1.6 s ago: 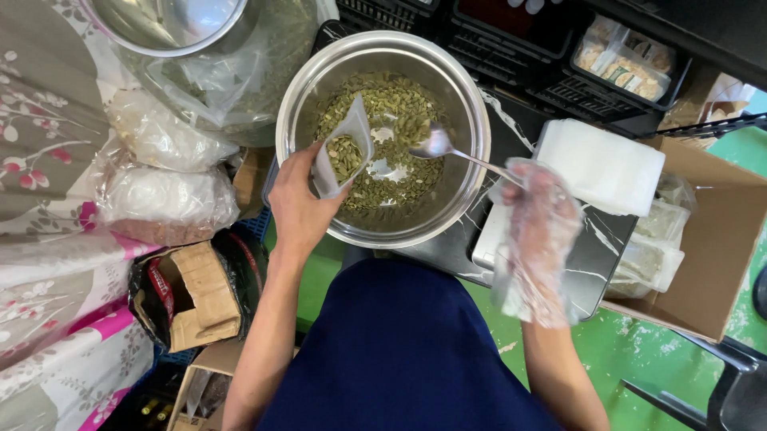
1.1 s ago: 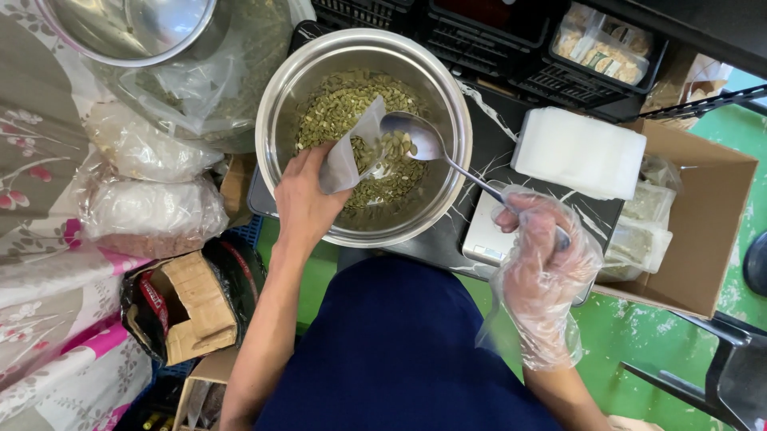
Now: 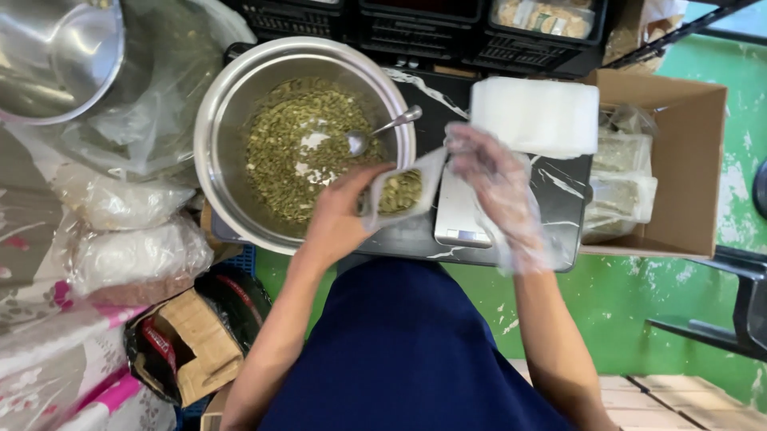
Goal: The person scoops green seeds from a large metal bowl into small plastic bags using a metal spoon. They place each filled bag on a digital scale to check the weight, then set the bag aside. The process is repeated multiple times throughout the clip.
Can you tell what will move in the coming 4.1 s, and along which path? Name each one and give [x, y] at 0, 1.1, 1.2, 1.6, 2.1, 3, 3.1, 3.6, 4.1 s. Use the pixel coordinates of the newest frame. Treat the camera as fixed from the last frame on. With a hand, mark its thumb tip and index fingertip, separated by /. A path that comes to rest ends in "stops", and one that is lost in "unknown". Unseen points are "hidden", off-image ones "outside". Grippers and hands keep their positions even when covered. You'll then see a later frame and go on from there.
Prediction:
small translucent plastic bag: [401, 192] [501, 200] [501, 200] [501, 200] [501, 200] [499, 200] [504, 199] [520, 249] [526, 249]
left hand: [397, 214]/[395, 166] [461, 239]/[453, 176] [466, 239]/[455, 176] [472, 240]/[464, 177] [479, 237]/[469, 178] [499, 216]/[500, 186] [506, 214]/[503, 192] [555, 234]/[526, 221] [582, 229]/[554, 230]
right hand: [452, 156]/[453, 124] [576, 207]/[582, 187] [577, 209]/[582, 188] [583, 211]/[582, 197] [589, 213]/[586, 199] [538, 213]/[548, 184] [529, 209]/[542, 177] [559, 222]/[569, 223] [574, 228]/[581, 228]

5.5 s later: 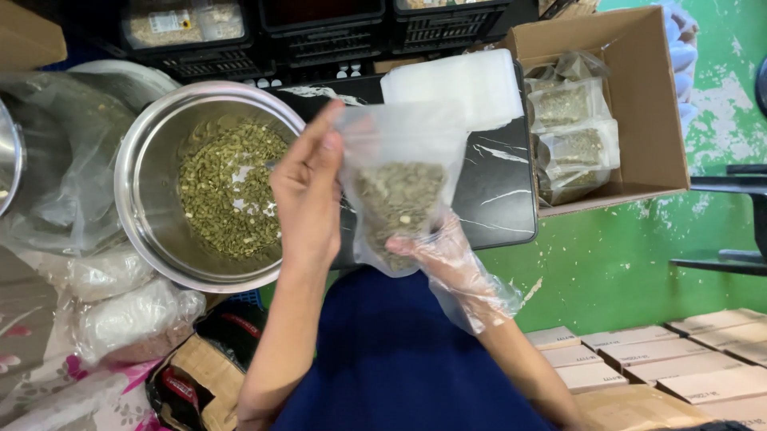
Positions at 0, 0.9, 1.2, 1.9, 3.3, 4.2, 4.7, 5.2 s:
small translucent plastic bag: [400, 186] [573, 123] stops
small translucent plastic bag: [453, 84] [453, 84] [450, 96] [419, 136] [403, 178] [405, 158] [401, 142] [390, 130]
left hand: [336, 134]/[336, 105] [434, 143]/[435, 116] [435, 133]/[431, 117] [365, 166]/[373, 151] [405, 241]/[391, 248] [396, 210]/[391, 208] [392, 197]/[388, 198] [384, 200]/[377, 183]
right hand: [369, 247]/[387, 194] [653, 188]/[626, 183] [616, 148]/[570, 129] [531, 161]/[477, 134] [411, 224]/[403, 226] [400, 201]/[403, 209] [402, 205]/[412, 217] [400, 175]/[406, 184]

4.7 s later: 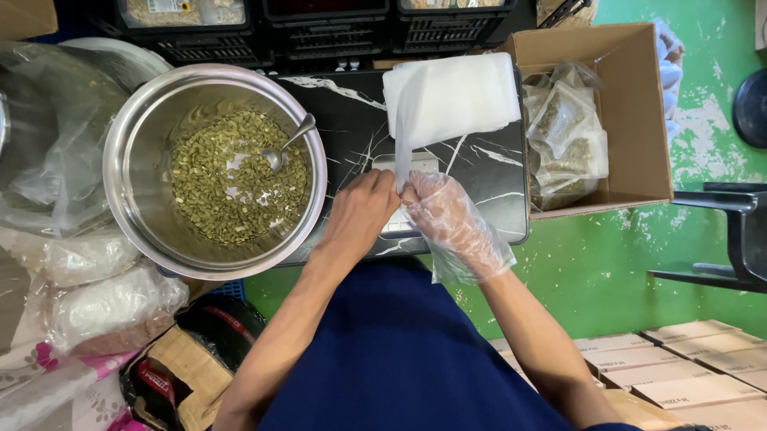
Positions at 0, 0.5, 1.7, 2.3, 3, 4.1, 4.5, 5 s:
small translucent plastic bag: [405, 134] [397, 120] [381, 142] [372, 164] [367, 172] [369, 197] [362, 243] [361, 256]
left hand: [394, 188]/[389, 189] [386, 190]/[381, 172] [324, 161]/[305, 125] [346, 169]/[317, 142] [316, 165]/[306, 168] [315, 203]/[312, 191] [299, 206]/[351, 176] [385, 296]/[408, 229]
right hand: [402, 198]/[412, 210] [403, 166]/[408, 175] [439, 156]/[438, 158] [415, 164]/[420, 169] [405, 177]/[413, 184] [415, 186]/[422, 203] [387, 234]/[391, 236] [392, 255]/[407, 269]

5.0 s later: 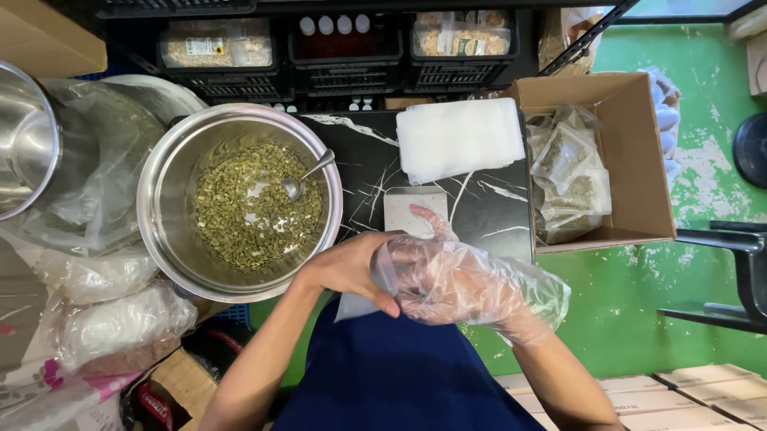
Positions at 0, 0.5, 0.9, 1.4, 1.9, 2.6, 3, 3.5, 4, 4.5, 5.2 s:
metal spoon: [308, 174] [308, 174] [308, 174] [308, 174] [308, 174] [290, 187] [245, 202] [254, 163] [279, 211] [253, 161] [272, 175]
small translucent plastic bag: [374, 281] [360, 226] [367, 232] [318, 225] [178, 236] [135, 251] [137, 247] [159, 245] [148, 246] [179, 215] [164, 218]
left hand: [395, 321]/[418, 258] [389, 259]/[372, 182] [408, 260]/[365, 184] [345, 241]/[299, 171] [232, 237]/[138, 207] [188, 251]/[90, 217] [190, 250]/[94, 215] [205, 259]/[130, 210] [199, 255]/[117, 207] [223, 232]/[157, 178] [207, 224]/[145, 183]
right hand: [403, 282]/[417, 295] [442, 200]/[431, 190] [400, 203]/[384, 219] [404, 220]/[397, 233] [358, 195]/[356, 199] [304, 174]/[316, 180] [260, 179]/[262, 186] [278, 145]/[277, 143] [280, 191]/[289, 195] [275, 108]/[282, 131] [281, 162]/[277, 165]

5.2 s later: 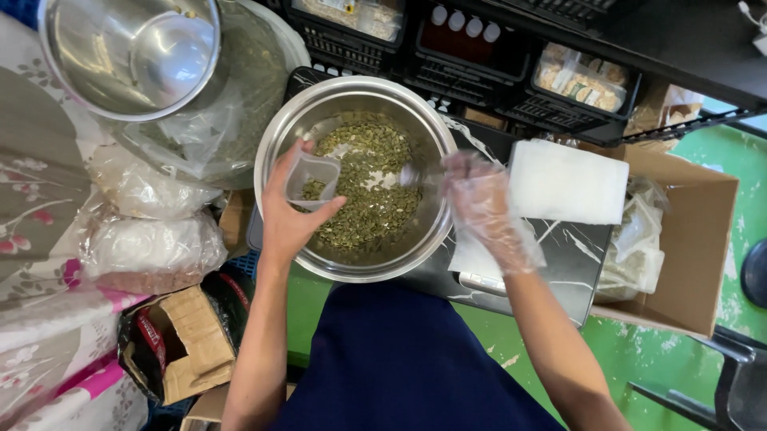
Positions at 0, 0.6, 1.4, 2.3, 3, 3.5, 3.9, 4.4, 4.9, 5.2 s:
metal spoon: [429, 175] [356, 171] [391, 179] [363, 202] [397, 181] [416, 149] [368, 202] [396, 180] [445, 177] [431, 152]
small translucent plastic bag: [310, 181] [280, 186] [344, 182] [272, 185] [360, 183] [289, 194] [243, 199] [293, 190] [373, 184] [358, 173]
left hand: [348, 200]/[305, 140] [320, 201]/[263, 139] [372, 207]/[339, 142] [312, 199]/[252, 139] [383, 212]/[356, 145] [322, 207]/[279, 148] [288, 209]/[217, 154] [329, 209]/[290, 153] [394, 215]/[366, 151] [380, 199]/[348, 147]
right hand: [449, 167]/[438, 167] [393, 164]/[381, 166] [480, 169]/[443, 170] [406, 184]/[389, 190] [453, 191]/[426, 197] [452, 152]/[436, 148] [396, 190]/[379, 194] [454, 164]/[430, 170] [516, 155]/[474, 168] [491, 184]/[467, 189]

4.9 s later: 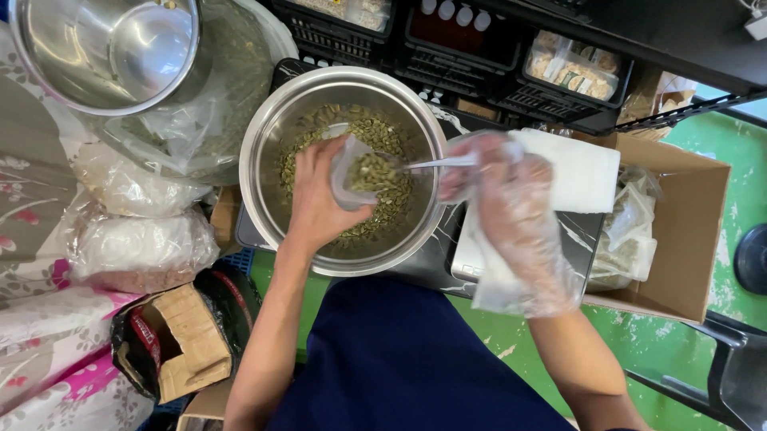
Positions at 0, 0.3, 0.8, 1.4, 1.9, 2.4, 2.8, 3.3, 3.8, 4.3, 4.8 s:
metal spoon: [425, 164] [410, 137] [358, 145] [360, 177] [428, 142] [408, 120] [387, 134] [362, 187] [346, 156] [408, 133] [350, 191]
small translucent plastic bag: [354, 174] [339, 162] [237, 187] [250, 182] [339, 170] [310, 173] [270, 178] [251, 186] [257, 186] [288, 180] [338, 174]
left hand: [376, 204]/[345, 140] [362, 189]/[327, 136] [275, 194]/[209, 143] [288, 194]/[230, 140] [359, 202]/[326, 137] [340, 193]/[299, 148] [308, 189]/[255, 140] [289, 196]/[231, 144] [292, 198]/[238, 146] [324, 201]/[268, 143] [366, 200]/[315, 136]
right hand: [490, 137]/[450, 152] [463, 167]/[442, 174] [371, 145]/[362, 140] [402, 145]/[387, 161] [498, 106]/[465, 126] [448, 123]/[431, 123] [420, 161]/[414, 158] [394, 163]/[380, 166] [388, 136]/[372, 144] [483, 91]/[459, 110] [406, 169]/[381, 181]

